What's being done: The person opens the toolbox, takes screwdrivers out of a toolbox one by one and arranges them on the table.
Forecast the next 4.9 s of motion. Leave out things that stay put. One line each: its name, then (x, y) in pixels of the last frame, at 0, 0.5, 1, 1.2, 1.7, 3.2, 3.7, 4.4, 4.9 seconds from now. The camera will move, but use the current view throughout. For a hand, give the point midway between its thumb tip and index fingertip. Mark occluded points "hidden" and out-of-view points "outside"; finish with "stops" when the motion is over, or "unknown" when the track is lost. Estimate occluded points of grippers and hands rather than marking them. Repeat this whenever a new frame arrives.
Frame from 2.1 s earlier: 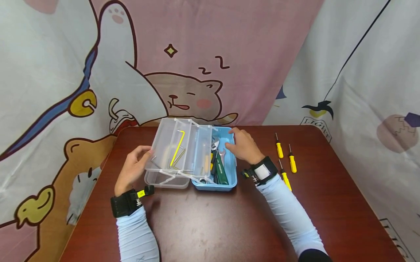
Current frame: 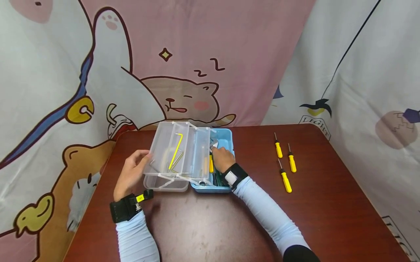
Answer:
small black screwdriver: hidden hidden hidden hidden (222, 137) (333, 143) (323, 157) (309, 169) (309, 169)
right hand: (211, 156) (215, 151) (216, 145) (216, 145) (220, 139) (332, 151) (321, 160) (312, 174) (311, 176)

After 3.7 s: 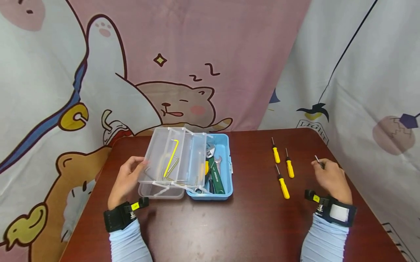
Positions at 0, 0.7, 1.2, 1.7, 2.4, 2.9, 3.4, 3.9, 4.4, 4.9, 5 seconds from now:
small black screwdriver: (320, 162) (307, 174) (307, 175) (303, 175) (302, 174) (304, 172) (305, 175) (306, 178) (307, 182) stops
right hand: (318, 164) (309, 179) (309, 181) (307, 179) (305, 179) (305, 176) (302, 170) (289, 164) (264, 167) (234, 175) (227, 174)

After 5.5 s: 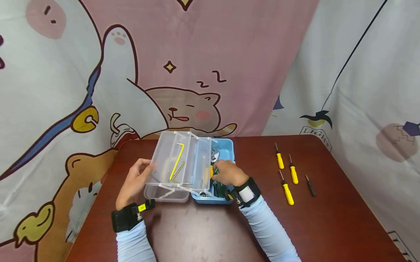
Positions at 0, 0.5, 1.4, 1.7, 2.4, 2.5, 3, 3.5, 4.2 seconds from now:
small black screwdriver: hidden hidden hidden hidden hidden hidden (226, 152) (270, 142) (362, 151)
right hand: (212, 175) (213, 179) (216, 176) (203, 174) (213, 182) (213, 180) (219, 152) (272, 151) (358, 160)

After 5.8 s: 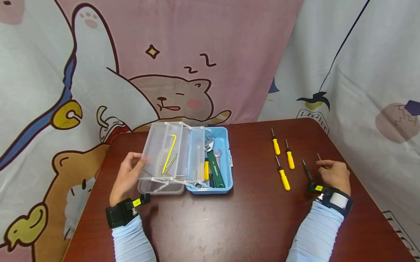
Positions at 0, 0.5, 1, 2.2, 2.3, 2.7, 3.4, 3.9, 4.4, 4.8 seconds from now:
small black screwdriver: (321, 160) (310, 168) (307, 165) hidden hidden hidden (310, 170) stops
yellow-handled screwdriver: (207, 170) (207, 170) (207, 170) (207, 170) (207, 170) (207, 170) (207, 170) (207, 170) (206, 175) (212, 163)
right hand: (322, 166) (319, 168) (310, 168) (303, 156) (299, 152) (275, 143) (204, 154) (198, 163) (205, 167) (208, 145)

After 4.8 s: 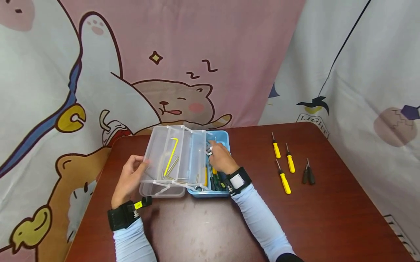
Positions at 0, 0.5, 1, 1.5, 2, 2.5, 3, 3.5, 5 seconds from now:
yellow-handled screwdriver: (214, 166) (223, 139) (251, 129) (330, 131) (364, 141) (332, 164) (322, 171) (324, 178) (324, 178)
right hand: (209, 149) (217, 136) (247, 139) (321, 138) (355, 153) (333, 168) (327, 175) (329, 165) (221, 153)

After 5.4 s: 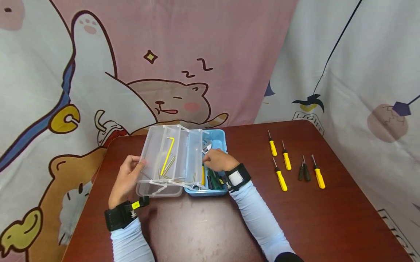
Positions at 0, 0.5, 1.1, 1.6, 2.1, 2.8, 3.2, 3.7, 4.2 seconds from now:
yellow-handled screwdriver: (203, 174) (205, 179) (206, 163) (221, 151) (246, 133) (296, 145) (297, 155) (294, 151) (292, 149)
right hand: (204, 166) (199, 172) (205, 167) (213, 151) (249, 143) (298, 150) (297, 156) (293, 155) (284, 146)

